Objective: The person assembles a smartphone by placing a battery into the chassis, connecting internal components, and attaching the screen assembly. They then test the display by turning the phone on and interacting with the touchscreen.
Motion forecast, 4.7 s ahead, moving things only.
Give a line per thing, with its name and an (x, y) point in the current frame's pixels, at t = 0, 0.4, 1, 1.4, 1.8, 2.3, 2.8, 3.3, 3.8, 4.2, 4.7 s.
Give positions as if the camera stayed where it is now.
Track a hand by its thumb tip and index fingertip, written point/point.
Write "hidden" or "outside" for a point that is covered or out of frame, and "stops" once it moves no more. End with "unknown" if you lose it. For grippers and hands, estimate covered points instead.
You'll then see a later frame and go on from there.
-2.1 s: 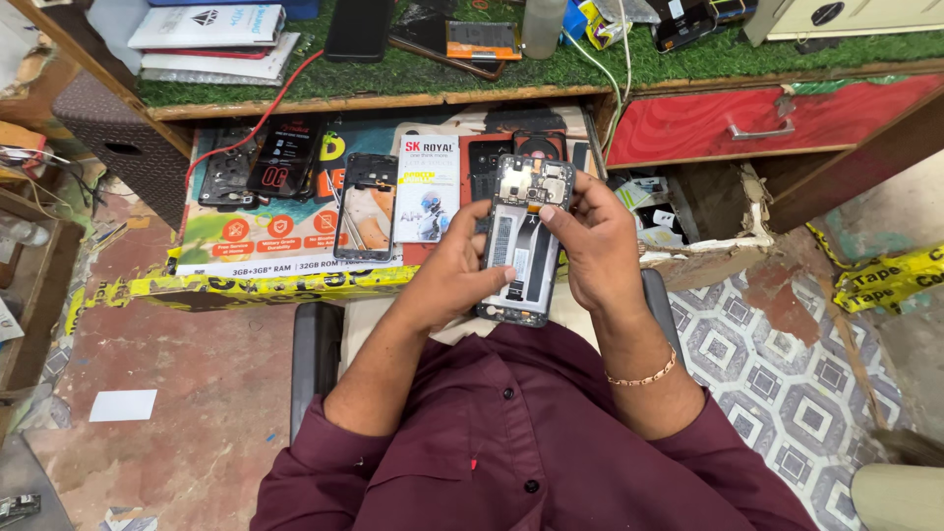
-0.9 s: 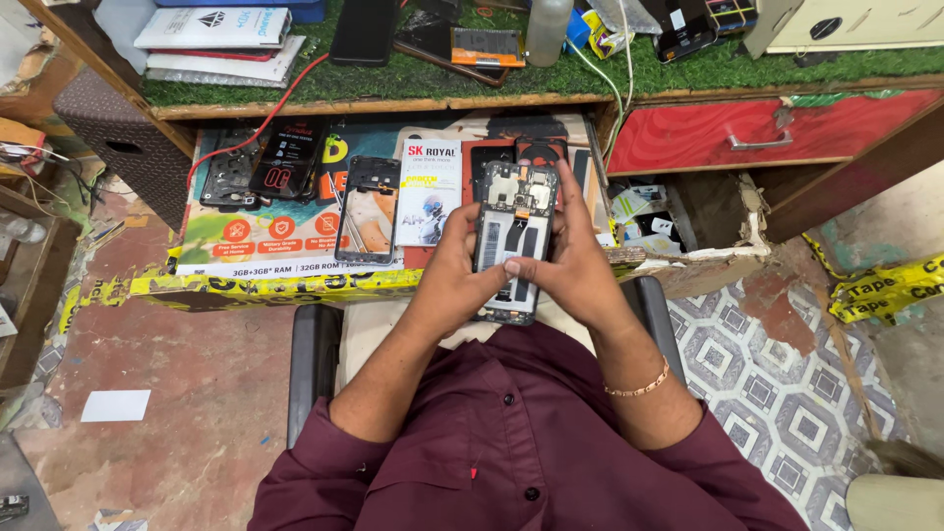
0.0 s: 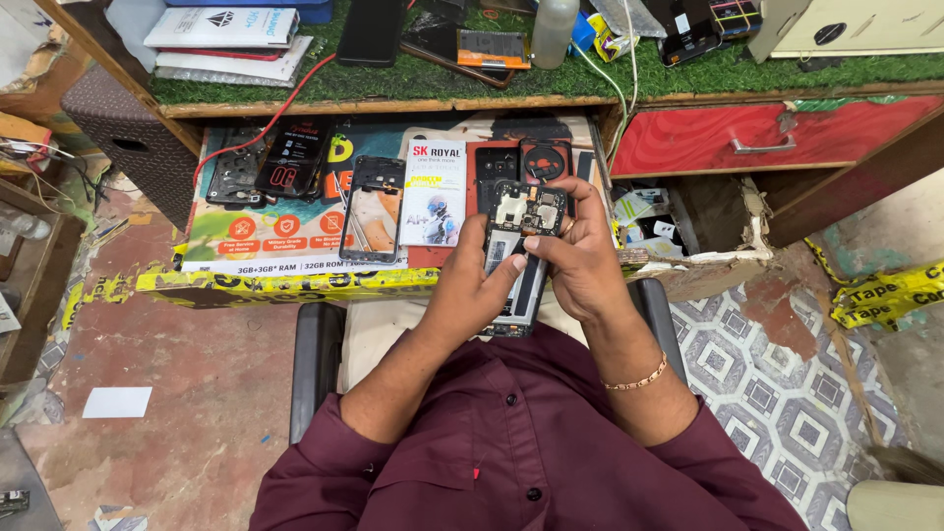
smartphone with SK Royal screen film: (519, 257) (514, 257) (518, 257) (500, 255) (472, 247) (443, 223) (466, 225) (464, 215) (477, 212) (480, 198) (484, 201)
orange and white phone battery: (493, 49) (493, 49) (493, 49) (493, 49) (493, 49) (493, 49) (481, 62) (509, 79) (558, 175) (496, 198) (485, 214)
left hand: (521, 257)/(498, 220) (520, 254)/(494, 220) (520, 250)/(499, 218) (509, 241)/(503, 215) (476, 229)/(475, 205) (445, 201)/(442, 182) (471, 207)/(474, 192) (466, 194)/(469, 180) (472, 209)/(473, 178) (468, 200)/(477, 169) (466, 206)/(472, 169)
right hand: (528, 240)/(555, 183) (530, 240)/(548, 184) (521, 242)/(550, 184) (522, 235)/(529, 178) (523, 212)/(514, 187) (517, 95)/(516, 71) (490, 99)/(514, 57) (520, 84)/(535, 32) (580, 138)/(561, 141) (516, 201)/(510, 188) (505, 213)/(505, 202)

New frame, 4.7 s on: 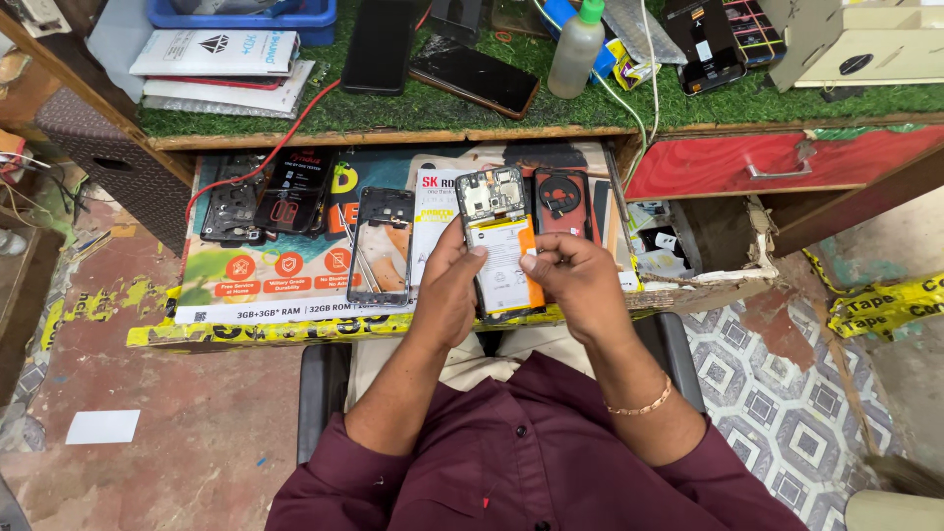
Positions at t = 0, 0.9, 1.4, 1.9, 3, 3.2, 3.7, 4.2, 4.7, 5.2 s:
smartphone with SK Royal screen film: (500, 243) (501, 244) (497, 243) (515, 255) (536, 274) (538, 274) (516, 276) (509, 275) (508, 273) (521, 271)
orange and white phone battery: (506, 265) (505, 266) (501, 264) (518, 284) (536, 295) (539, 297) (519, 297) (513, 302) (512, 301) hidden
left hand: (483, 251)/(487, 208) (483, 258)/(481, 207) (490, 261)/(474, 210) (506, 286)/(496, 237) (520, 299)/(512, 252) (520, 305)/(517, 252) (518, 299)/(520, 249) (497, 280)/(516, 235) (492, 283)/(514, 231) (521, 292)/(508, 214)
right hand: (523, 258)/(522, 243) (525, 258)/(536, 236) (518, 265)/(541, 240) (532, 256)/(556, 207) (556, 269)/(565, 245) (557, 260)/(560, 234) (530, 259)/(555, 251) (530, 261)/(525, 251) (529, 278)/(520, 251) (542, 281)/(529, 253)

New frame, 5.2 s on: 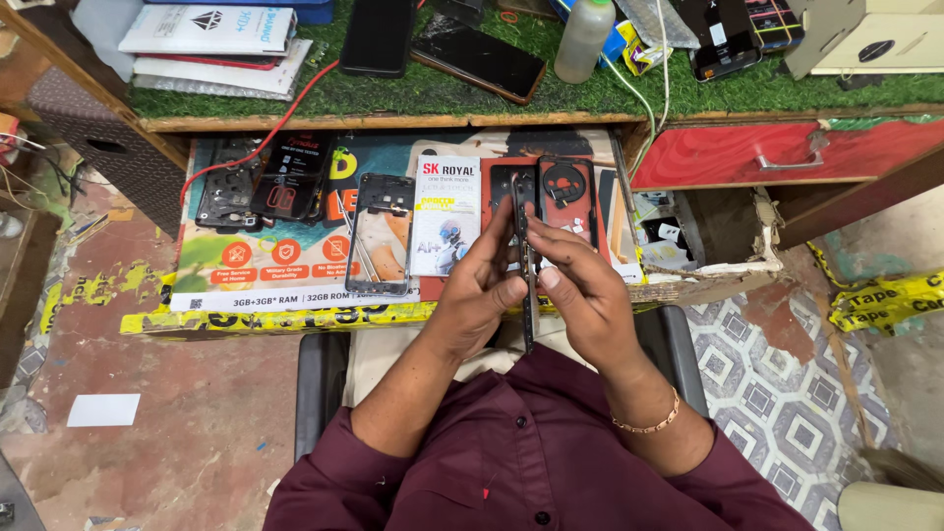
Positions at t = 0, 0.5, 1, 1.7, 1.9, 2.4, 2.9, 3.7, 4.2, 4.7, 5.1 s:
left hand: (523, 284)/(510, 201) (535, 294)/(498, 200) (537, 298)/(494, 198) (541, 297)/(493, 196) (541, 299)/(492, 195) (541, 298)/(490, 195) (547, 302)/(495, 193) (549, 309)/(496, 198) stops
right hand: (545, 273)/(532, 242) (543, 290)/(543, 254) (546, 291)/(554, 259) (547, 291)/(557, 256) (548, 292)/(555, 256) (548, 290)/(554, 252) (551, 291)/(562, 258) stops

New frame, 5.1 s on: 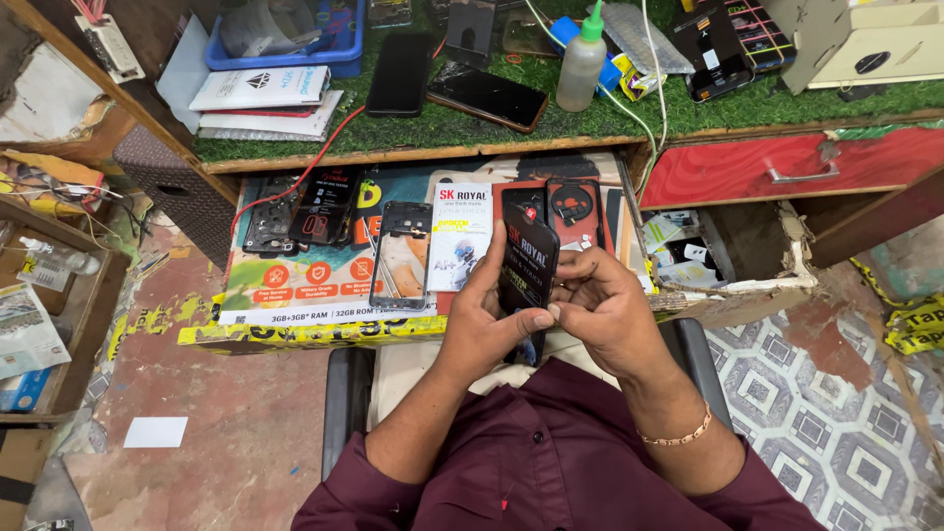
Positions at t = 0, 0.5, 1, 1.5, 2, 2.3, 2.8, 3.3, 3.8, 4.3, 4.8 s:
smartphone with SK Royal screen film: (527, 280) (525, 282) (524, 284) (524, 283) (522, 282) (521, 268) (528, 154) (506, 116) (495, 141) (510, 154) (508, 161)
left hand: (549, 317)/(498, 224) (548, 320)/(496, 226) (548, 322)/(496, 227) (548, 323)/(495, 226) (546, 323)/(494, 229) (545, 309)/(491, 211) (559, 198)/(491, 84) (505, 118)/(473, 52) (486, 142)/(484, 102) (503, 154)/(502, 125) (498, 146)/(499, 124)
right hand: (556, 310)/(563, 276) (555, 311)/(563, 276) (555, 313)/(563, 278) (553, 313)/(563, 279) (552, 312)/(561, 277) (552, 296)/(559, 260) (560, 184)/(574, 141) (535, 121)/(538, 89) (514, 135)/(518, 111) (526, 147)/(528, 126) (525, 153)/(524, 136)

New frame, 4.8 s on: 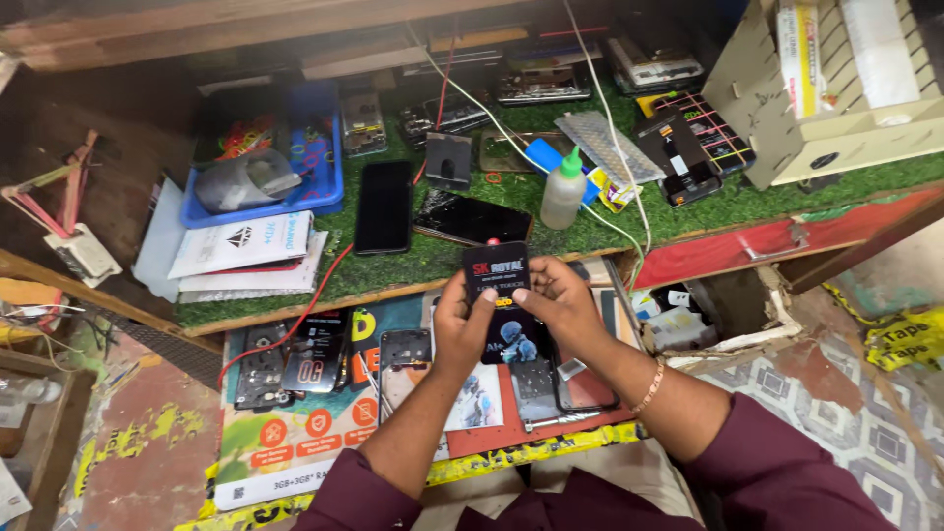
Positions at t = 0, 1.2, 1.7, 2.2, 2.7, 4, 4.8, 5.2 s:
left hand: (492, 291)/(489, 265) (481, 284)/(485, 266) (447, 280)/(482, 264) (491, 292)/(505, 282) (504, 302)/(508, 285) (506, 304)/(510, 287) unknown
right hand: (519, 293)/(516, 273) (506, 313)/(496, 281) (507, 308)/(497, 278) (516, 298)/(509, 270) stops

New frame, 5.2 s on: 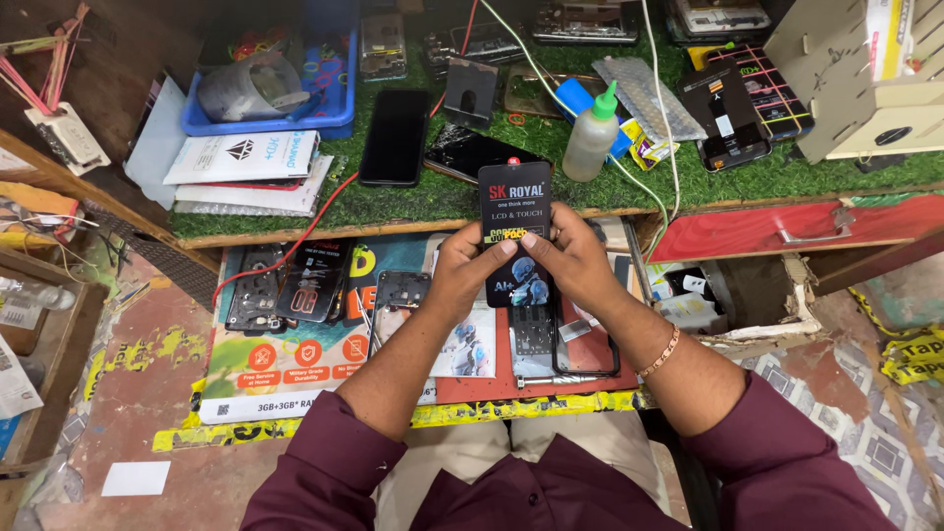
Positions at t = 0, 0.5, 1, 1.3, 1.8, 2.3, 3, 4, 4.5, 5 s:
left hand: (509, 244)/(517, 230) (512, 244)/(518, 228) (511, 243)/(519, 229) (511, 243)/(519, 228) (511, 243)/(520, 230) (512, 243)/(520, 228) (511, 243)/(519, 228) (494, 231)/(473, 188) (498, 234)/(482, 198) (500, 230)/(487, 202)

